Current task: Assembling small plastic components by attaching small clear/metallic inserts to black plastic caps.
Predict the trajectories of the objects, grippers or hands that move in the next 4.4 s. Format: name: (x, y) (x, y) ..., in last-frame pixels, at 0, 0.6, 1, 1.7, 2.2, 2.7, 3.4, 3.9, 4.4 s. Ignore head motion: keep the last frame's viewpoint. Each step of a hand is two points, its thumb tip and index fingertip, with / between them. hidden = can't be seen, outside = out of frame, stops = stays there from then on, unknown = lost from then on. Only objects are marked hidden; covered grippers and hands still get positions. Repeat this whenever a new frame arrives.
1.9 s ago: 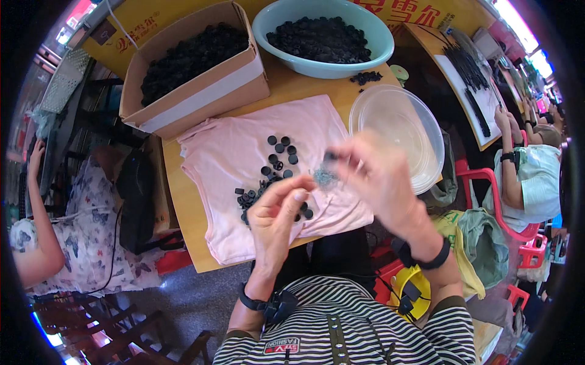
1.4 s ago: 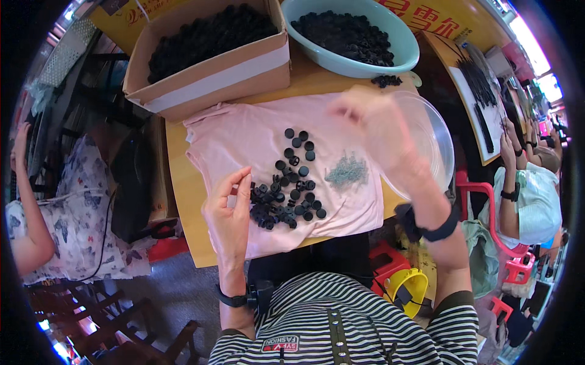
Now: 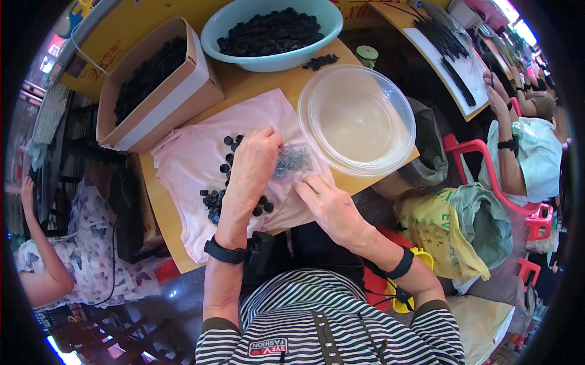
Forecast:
small black plastic plug: hidden (301, 184) (297, 187) (290, 195) (285, 187) (285, 187) (287, 204) (281, 204) (272, 209)
round black plastic cap: hidden hidden hidden hidden hidden (234, 178) (269, 211) (267, 215) (262, 211)
tiny metal spring: hidden hidden (283, 188) (285, 195) (285, 186) (284, 187) (282, 208) (276, 207) (265, 212)
left hand: (276, 149)/(277, 145) (270, 155)/(275, 144) (277, 196)/(274, 179) (281, 205)/(280, 195) (221, 176)/(219, 162) (239, 183)/(232, 169) (273, 221)/(262, 203) (264, 223)/(257, 209) (260, 221)/(250, 204)
right hand: (309, 202)/(299, 188) (307, 192)/(302, 178) (311, 186)/(296, 178) (300, 195)/(289, 190) (293, 186)/(285, 180) (297, 184)/(284, 180) (298, 208)/(289, 196) (292, 208)/(285, 196) (281, 216)/(279, 203)

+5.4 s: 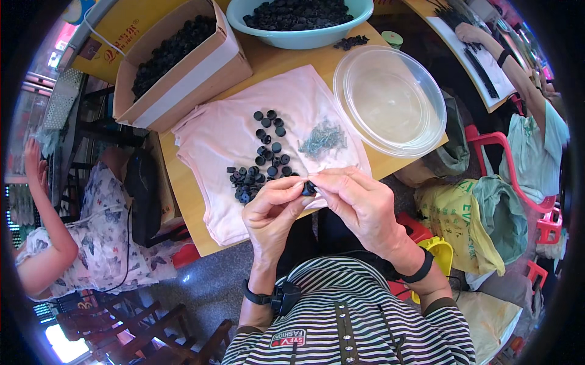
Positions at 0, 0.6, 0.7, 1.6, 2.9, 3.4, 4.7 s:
left hand: (304, 202)/(299, 189) (308, 195)/(301, 188) (308, 195)/(300, 187) (314, 191)/(308, 184) (236, 169)/(235, 164) (235, 159)/(233, 156) (296, 158)/(293, 153)
right hand: (322, 193)/(318, 177) (322, 187)/(317, 170) (323, 188)/(316, 172) (321, 189)/(320, 172) (261, 156)/(261, 150) (257, 167)/(256, 165) (336, 178)/(332, 169)

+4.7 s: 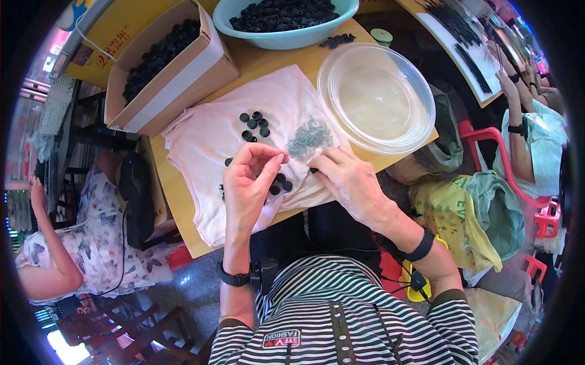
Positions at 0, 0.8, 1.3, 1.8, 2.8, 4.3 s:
small black plastic plug: (314, 170) (317, 180) (311, 186) (307, 181) (302, 173) (310, 194)
round black plastic cap: hidden hidden hidden hidden (282, 181) (302, 194)
tiny metal spring: (287, 157) (307, 180) (304, 181) (302, 182) (297, 177) hidden
left hand: (282, 158)/(279, 154) (300, 194)/(299, 183) (302, 198)/(305, 190) (295, 191)/(292, 177) (278, 193)/(273, 171) (299, 205)/(291, 186)
right hand: (324, 177)/(319, 168) (328, 180)/(316, 173) (319, 188)/(313, 181) (315, 184)/(307, 173) (317, 176)/(303, 165) (322, 203)/(317, 184)

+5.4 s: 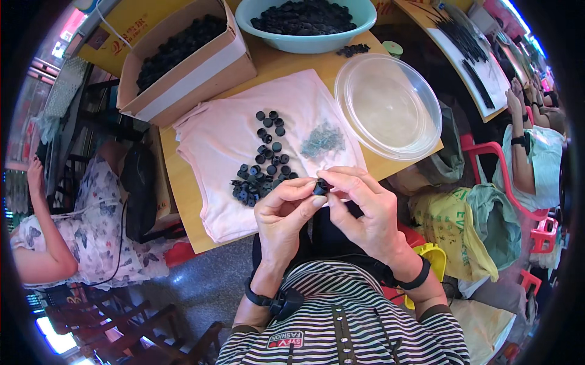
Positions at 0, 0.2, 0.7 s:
left hand: (319, 202)/(312, 188) (324, 201)/(316, 189) (317, 190)/(311, 180)
right hand: (329, 198)/(327, 176) (327, 196)/(327, 172) (327, 186)/(327, 170)

